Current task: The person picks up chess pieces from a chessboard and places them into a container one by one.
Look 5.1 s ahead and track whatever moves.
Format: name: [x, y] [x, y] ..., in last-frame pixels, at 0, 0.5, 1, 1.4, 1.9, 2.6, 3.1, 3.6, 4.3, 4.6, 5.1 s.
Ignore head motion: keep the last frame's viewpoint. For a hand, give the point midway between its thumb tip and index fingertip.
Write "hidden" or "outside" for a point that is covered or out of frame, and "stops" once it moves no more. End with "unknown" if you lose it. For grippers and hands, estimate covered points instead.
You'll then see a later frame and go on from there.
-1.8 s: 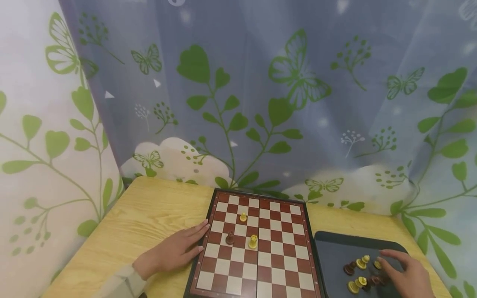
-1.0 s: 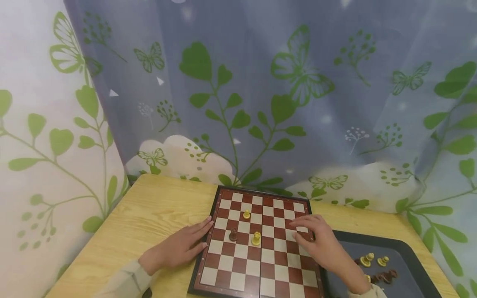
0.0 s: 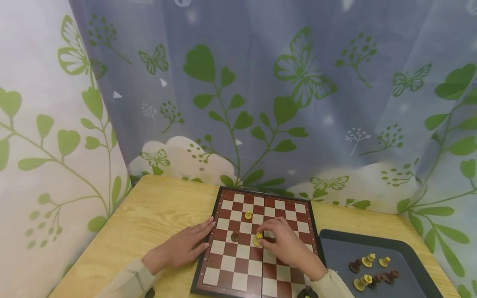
large yellow chess piece: [258, 239] [257, 238] [261, 233] [281, 237] [310, 239] [339, 252] [351, 261] [355, 267] stops
right hand: [256, 233] [254, 234] [259, 228] [278, 230] [305, 231] [334, 244] [345, 250] [348, 254] [348, 259] stops

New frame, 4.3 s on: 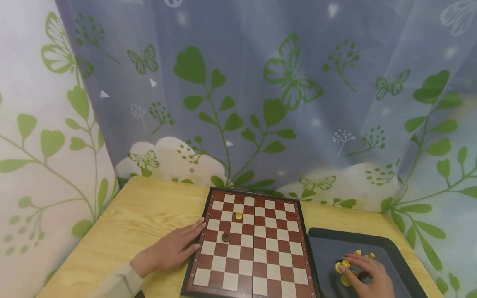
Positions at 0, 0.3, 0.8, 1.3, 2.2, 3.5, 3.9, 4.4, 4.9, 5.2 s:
right hand: [335, 256] [335, 256] [337, 259] [334, 262] [303, 249] [224, 230] [224, 228] [225, 227] [226, 227] [233, 232]

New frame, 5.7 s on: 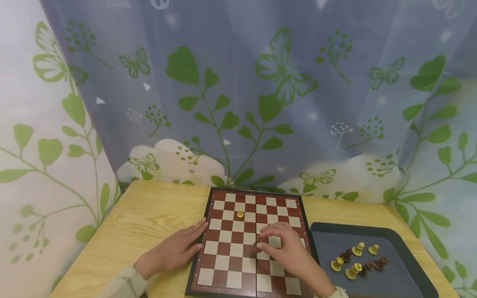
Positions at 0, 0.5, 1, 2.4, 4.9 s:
dark brown chess pawn: [259, 242] [285, 246] [312, 256] [381, 263] hidden
right hand: [256, 238] [283, 238] [311, 243] [372, 250] unknown

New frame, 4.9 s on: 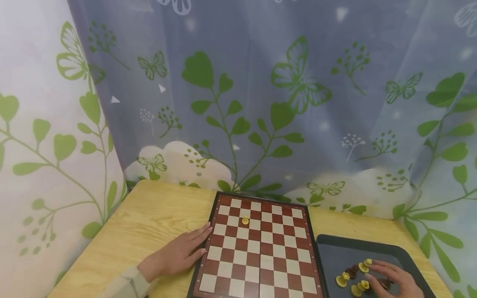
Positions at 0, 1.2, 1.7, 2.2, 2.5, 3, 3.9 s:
small yellow chess pawn: [245, 220] [246, 220] [281, 217] [327, 232] [341, 242] [346, 254] [339, 260]

